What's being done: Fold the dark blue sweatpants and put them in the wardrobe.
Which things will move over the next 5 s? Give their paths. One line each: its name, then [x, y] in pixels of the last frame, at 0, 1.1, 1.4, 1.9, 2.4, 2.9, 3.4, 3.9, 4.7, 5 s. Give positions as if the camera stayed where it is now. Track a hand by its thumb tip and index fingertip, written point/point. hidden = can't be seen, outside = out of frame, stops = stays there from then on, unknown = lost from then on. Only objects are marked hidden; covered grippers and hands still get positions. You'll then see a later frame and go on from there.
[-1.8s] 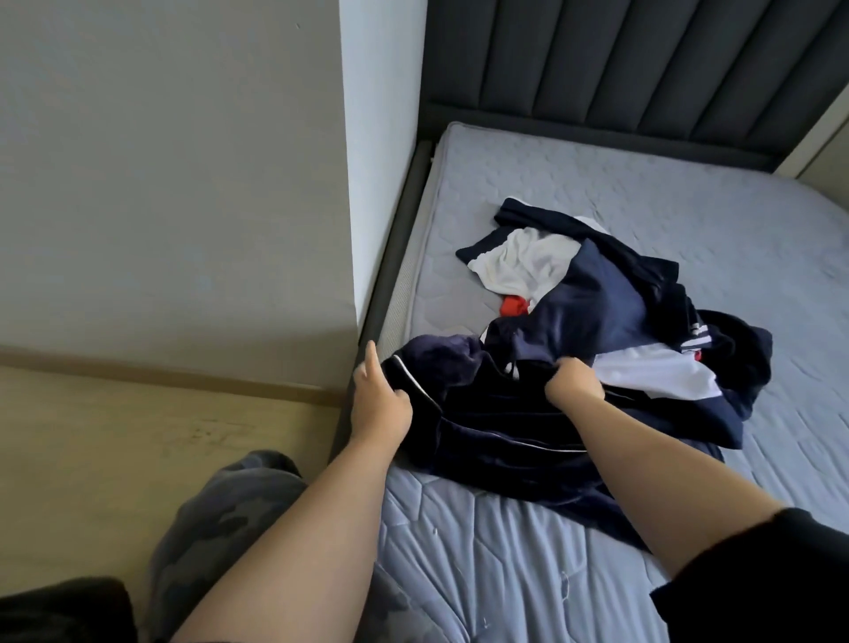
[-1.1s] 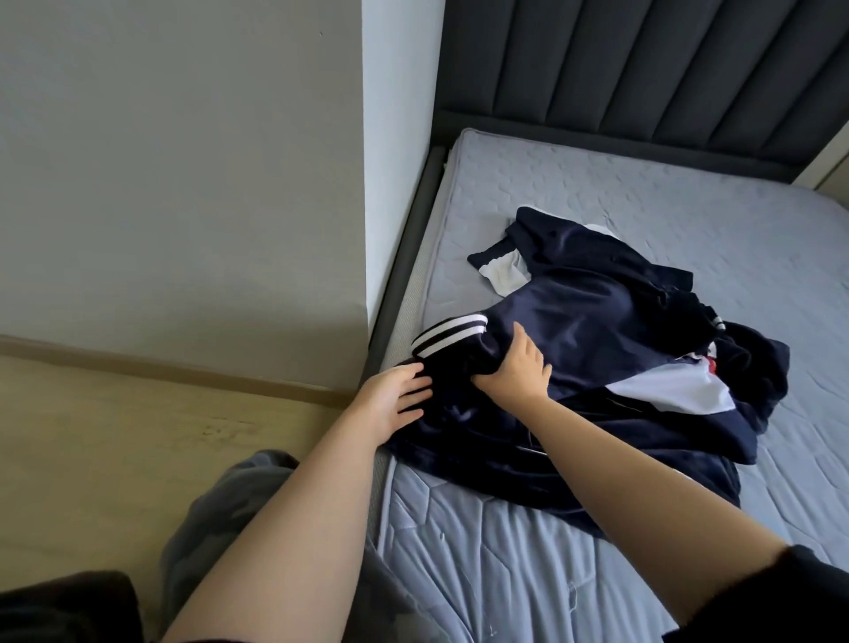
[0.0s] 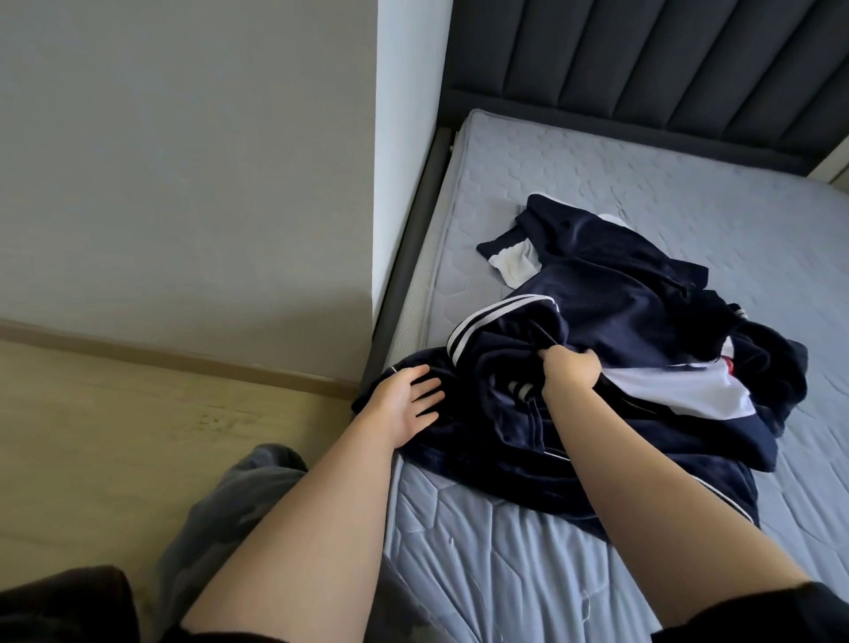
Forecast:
dark blue sweatpants with white side stripes: [584, 318] [520, 334] [456, 355] [452, 369] [450, 365] [446, 356] [310, 351] [167, 347] hidden hidden
left hand: [422, 373]/[429, 371] [426, 345]/[423, 318] [376, 331]/[355, 323] [448, 455]/[461, 394] [444, 384]/[439, 394] [448, 377]/[437, 376] [217, 248]/[243, 267] outside/[13, 137] unknown
right hand: [545, 355]/[554, 350] [450, 371]/[446, 372] [436, 353]/[425, 335] [493, 450]/[495, 389] [470, 404]/[485, 388] [474, 390]/[466, 391] [331, 293]/[303, 243] [158, 183]/[165, 89] unknown

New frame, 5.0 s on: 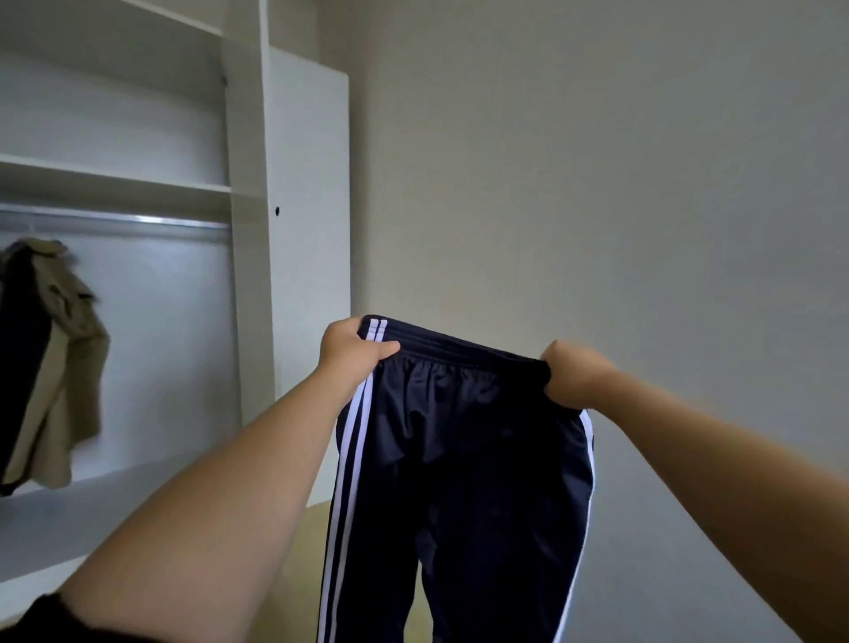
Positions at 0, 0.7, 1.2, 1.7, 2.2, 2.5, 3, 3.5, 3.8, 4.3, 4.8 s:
dark blue sweatpants with white side stripes: [458, 491] [468, 481] [477, 502] [478, 524] [503, 519] [542, 498] [578, 474] outside outside outside outside
left hand: [395, 350]/[394, 332] [391, 325]/[384, 332] [480, 333]/[496, 325] [477, 378]/[523, 337] [486, 342]/[484, 317] [527, 337]/[539, 353] [585, 299]/[583, 292] outside unknown
right hand: [551, 387]/[555, 389] [546, 338]/[556, 352] [513, 344]/[491, 348] [510, 343]/[516, 347] [568, 345]/[562, 342] [590, 324]/[564, 320] [634, 296]/[637, 290] outside unknown

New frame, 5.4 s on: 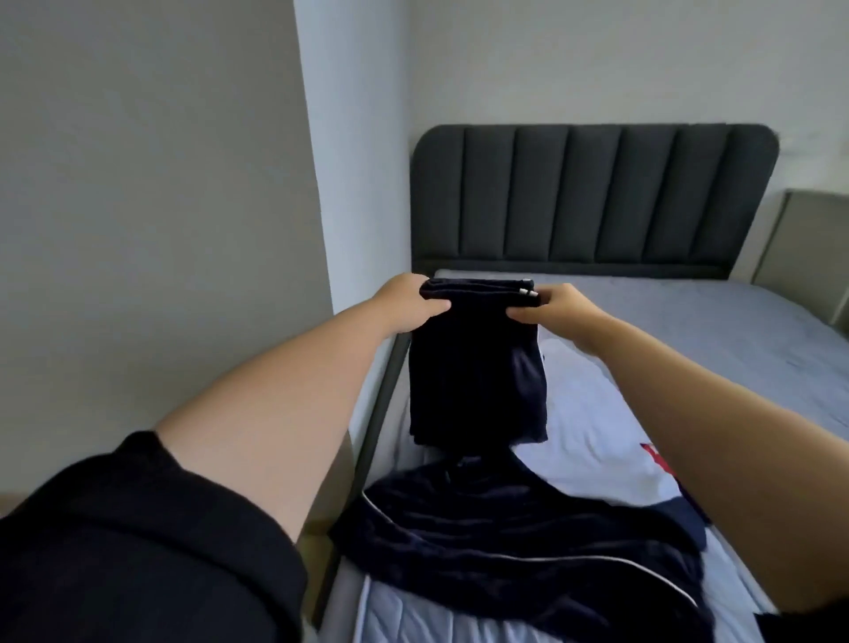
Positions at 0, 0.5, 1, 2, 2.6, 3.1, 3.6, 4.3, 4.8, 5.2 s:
dark blue sweatpants with white side stripes: [475, 384] [475, 471] [456, 475] [457, 469] [461, 469] [459, 454] [461, 461] [459, 456] [461, 460] [453, 459]
left hand: [448, 303]/[443, 310] [460, 510]/[466, 517] [425, 478]/[432, 486] [424, 492]/[420, 508] [415, 495]/[417, 507] [430, 472]/[432, 463] [452, 507]/[450, 477] [467, 561]/[460, 511] [419, 541]/[438, 512] [408, 520]/[404, 528]
right hand: [507, 316]/[513, 313] [519, 538]/[499, 528] [489, 525]/[474, 516] [505, 473]/[508, 519] [515, 489]/[517, 515] [503, 465]/[507, 479] [479, 492]/[478, 461] [482, 583]/[472, 515] [523, 553]/[498, 508] [528, 546]/[520, 514]

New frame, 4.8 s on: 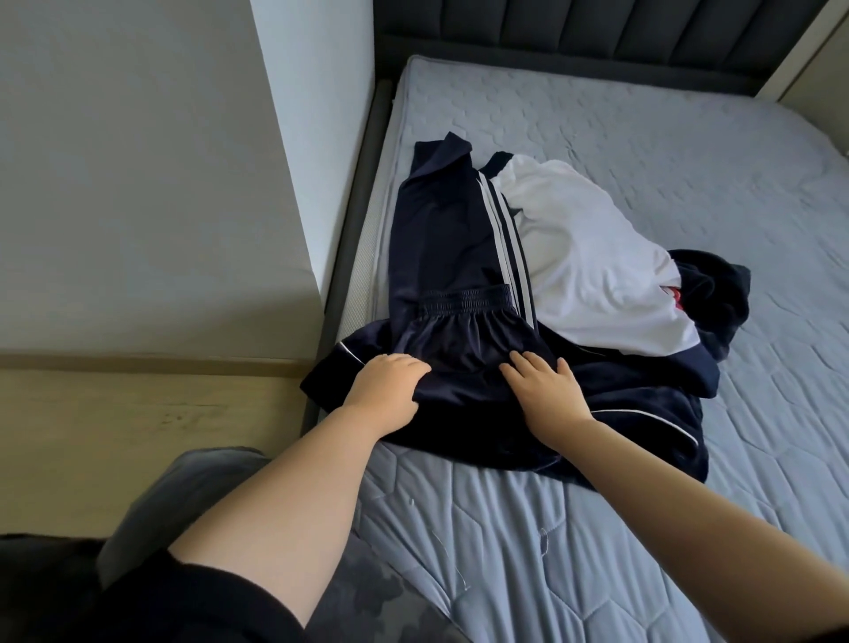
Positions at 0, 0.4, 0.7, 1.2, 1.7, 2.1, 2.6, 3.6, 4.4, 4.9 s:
dark blue sweatpants with white side stripes: [462, 305] [456, 304] [457, 317] [458, 336] [464, 352] [462, 350] [456, 348] [449, 345] [449, 344] [456, 339]
left hand: [412, 393]/[432, 362] [400, 375]/[396, 383] [394, 371]/[391, 380] [382, 359]/[389, 359] [384, 333]/[404, 335] [420, 377]/[408, 374] [393, 337]/[390, 349] [430, 355]/[426, 323] [398, 274]/[400, 263] [397, 270]/[392, 253]
right hand: [526, 400]/[501, 356] [537, 396]/[530, 364] [550, 398]/[541, 365] [553, 363]/[541, 361] [558, 320]/[541, 338] [518, 358]/[514, 374] [505, 336]/[503, 351] [468, 350]/[472, 320] [443, 251]/[438, 252] [459, 221]/[458, 221]

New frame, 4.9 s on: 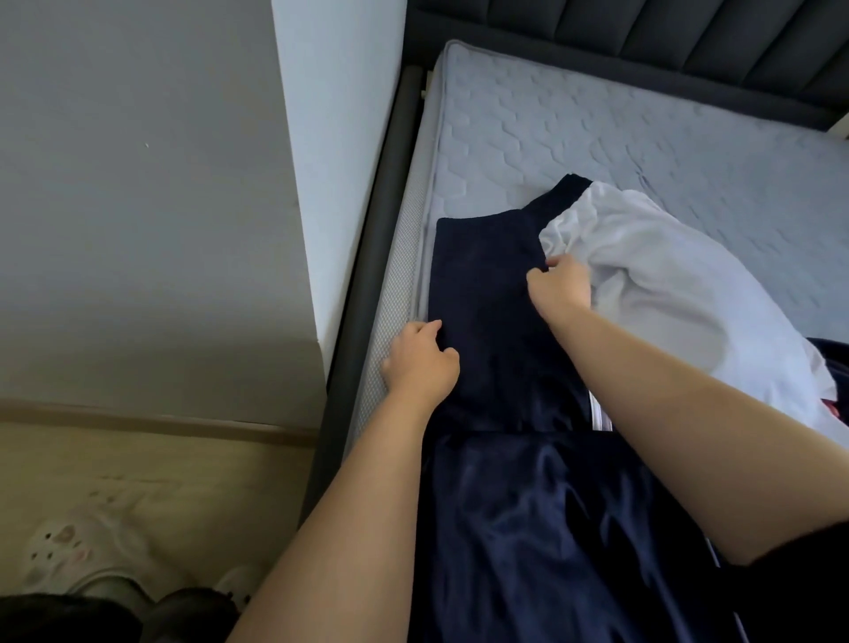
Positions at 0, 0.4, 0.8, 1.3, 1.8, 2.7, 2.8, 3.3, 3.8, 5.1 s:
dark blue sweatpants with white side stripes: [524, 457] [527, 459] [525, 455] [524, 454] [524, 453] [550, 562] [542, 545] [565, 561] [557, 562] [535, 606]
left hand: [444, 344]/[434, 313] [446, 346]/[437, 317] [447, 348]/[437, 314] [450, 353]/[434, 311] [449, 353]/[431, 312] [413, 397]/[471, 430] [474, 436]/[487, 452] [458, 509]/[451, 456] [498, 515]/[481, 511] [476, 524]/[436, 552]
right hand: [537, 277]/[533, 277] [497, 285]/[507, 295] [541, 259]/[561, 279] [529, 290]/[539, 287] [540, 229]/[534, 239] [664, 514]/[614, 506] [643, 507]/[615, 489] [672, 550]/[648, 520] [632, 526]/[602, 529] [613, 531]/[602, 533]

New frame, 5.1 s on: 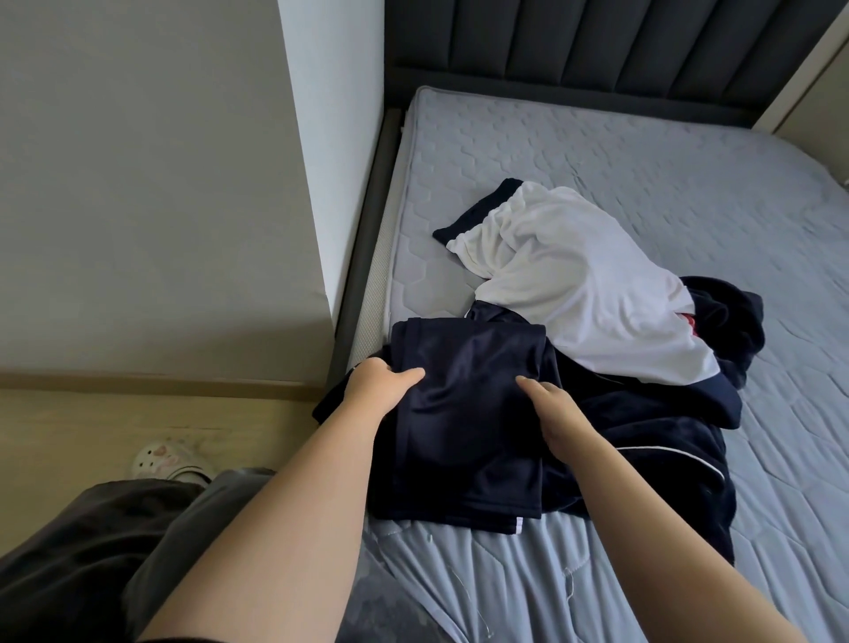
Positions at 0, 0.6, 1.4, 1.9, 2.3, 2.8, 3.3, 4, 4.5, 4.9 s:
dark blue sweatpants with white side stripes: [462, 422] [466, 422] [478, 418] [475, 419] [465, 424] [476, 421] [490, 444] [497, 404] [429, 378] [443, 390]
left hand: [422, 372]/[399, 389] [429, 345]/[428, 355] [420, 338]/[416, 333] [418, 323]/[404, 340] [401, 340]/[396, 353] [435, 381]/[421, 390] [414, 467]/[412, 461] [426, 426]/[417, 436] [331, 335]/[376, 363] [385, 392]/[344, 392]
right hand: [509, 378]/[508, 388] [538, 319]/[506, 336] [522, 318]/[523, 324] [524, 316]/[519, 322] [510, 332]/[518, 347] [513, 386]/[509, 390] [530, 435]/[550, 442] [521, 355]/[523, 348] [449, 407]/[425, 375] [532, 380]/[548, 371]

